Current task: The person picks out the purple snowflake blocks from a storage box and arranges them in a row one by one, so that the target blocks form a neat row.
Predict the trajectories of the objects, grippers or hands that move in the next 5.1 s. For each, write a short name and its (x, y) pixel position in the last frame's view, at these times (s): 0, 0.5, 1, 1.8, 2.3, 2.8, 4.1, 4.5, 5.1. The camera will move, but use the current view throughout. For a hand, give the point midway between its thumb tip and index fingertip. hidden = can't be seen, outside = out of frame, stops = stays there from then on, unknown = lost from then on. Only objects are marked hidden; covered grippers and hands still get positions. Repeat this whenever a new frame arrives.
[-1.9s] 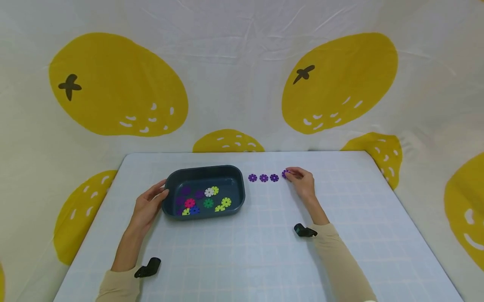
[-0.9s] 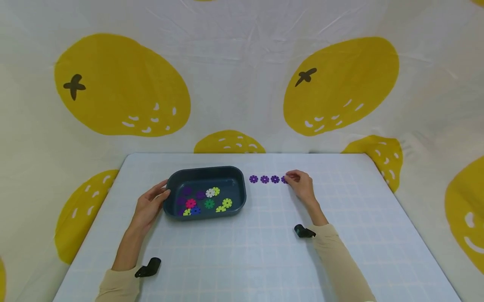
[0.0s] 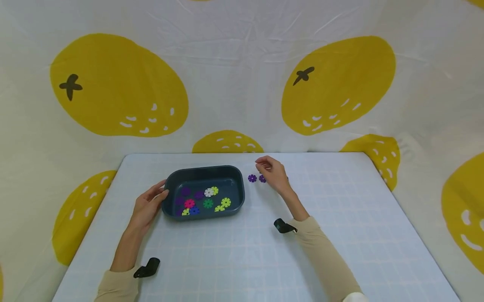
purple snowflake block: (199, 195) (199, 195) (199, 195) (199, 195) (199, 195) (199, 194) (223, 176) (235, 169) (265, 166)
right hand: (255, 164) (236, 165) (218, 172) (196, 186) (195, 195) (195, 196) (221, 176) (236, 169) (266, 164)

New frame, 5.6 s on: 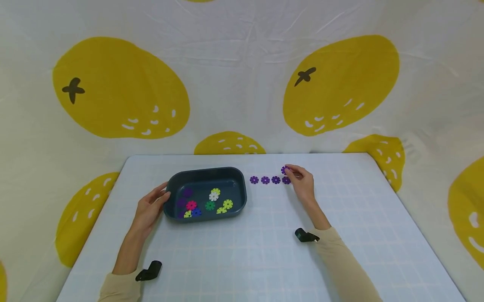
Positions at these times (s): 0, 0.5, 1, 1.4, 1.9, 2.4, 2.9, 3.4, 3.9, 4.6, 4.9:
purple snowflake block: (285, 170) (297, 177) stops
right hand: (286, 168) (299, 175) (299, 177) (299, 177) (292, 169) (268, 167) (238, 174) (217, 182) (201, 191) (188, 204) (188, 209)

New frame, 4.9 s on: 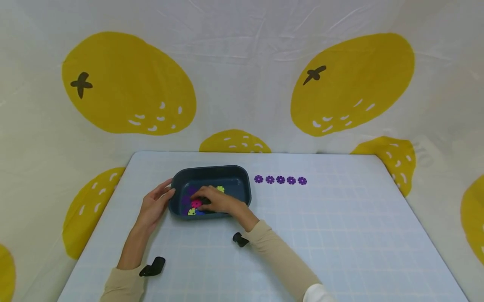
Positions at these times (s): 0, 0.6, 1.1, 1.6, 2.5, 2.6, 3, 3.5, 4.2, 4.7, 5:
purple snowflake block: hidden (198, 205) (198, 204) (205, 191) (221, 181) (222, 181) (236, 176) (250, 172) (278, 170) (298, 172) (308, 175)
red snowflake block: (196, 204) (208, 198) stops
blue snowflake block: (200, 211) hidden hidden hidden (216, 198) stops
right hand: (192, 206) (199, 205) (194, 207) (202, 192) (218, 182) (220, 182) (235, 175) (251, 172) (280, 168) (301, 171) (311, 173)

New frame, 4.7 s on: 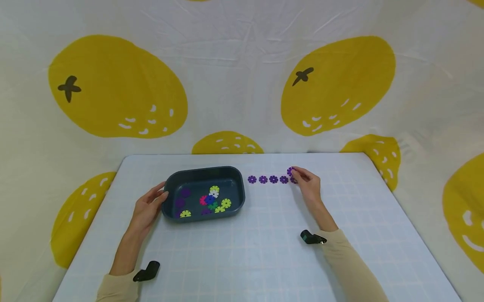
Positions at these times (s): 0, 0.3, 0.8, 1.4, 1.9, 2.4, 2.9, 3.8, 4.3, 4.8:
purple snowflake block: (290, 171) (300, 174) (305, 178) stops
right hand: (293, 170) (303, 171) (308, 176) (308, 178) (308, 175) (290, 171) (262, 171) (219, 185) (203, 201) (203, 211)

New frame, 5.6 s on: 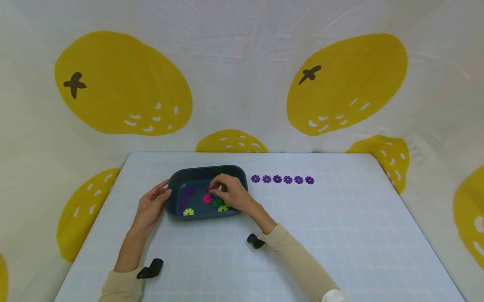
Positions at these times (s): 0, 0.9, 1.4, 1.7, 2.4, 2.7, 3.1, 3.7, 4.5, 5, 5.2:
purple snowflake block: (210, 191) (254, 164) (279, 164) (294, 165) (313, 173) (318, 177) (321, 179) stops
right hand: (209, 193) (256, 164) (282, 163) (296, 164) (317, 173) (321, 177) (326, 178) (325, 178) (290, 164) (259, 161) (247, 163)

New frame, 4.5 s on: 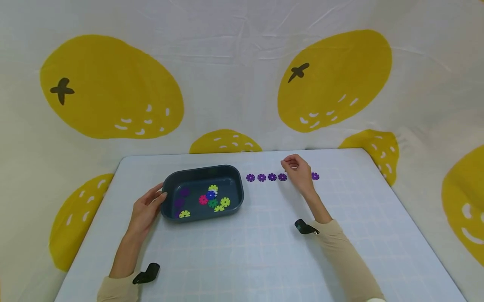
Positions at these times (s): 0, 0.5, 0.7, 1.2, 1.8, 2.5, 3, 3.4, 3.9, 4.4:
purple snowflake block: (178, 212) (178, 212) (178, 212) (178, 212) (178, 212) (178, 212) (179, 212) (180, 210) (191, 202) (205, 195)
lime snowflake block: (185, 214) (185, 214) (185, 214) (185, 214) (185, 214) (185, 214) (185, 214) (183, 214) (186, 208) (194, 206)
right hand: (283, 162) (253, 160) (241, 162) (215, 173) (191, 188) (178, 208) (181, 217) (182, 215) (186, 209) (202, 200)

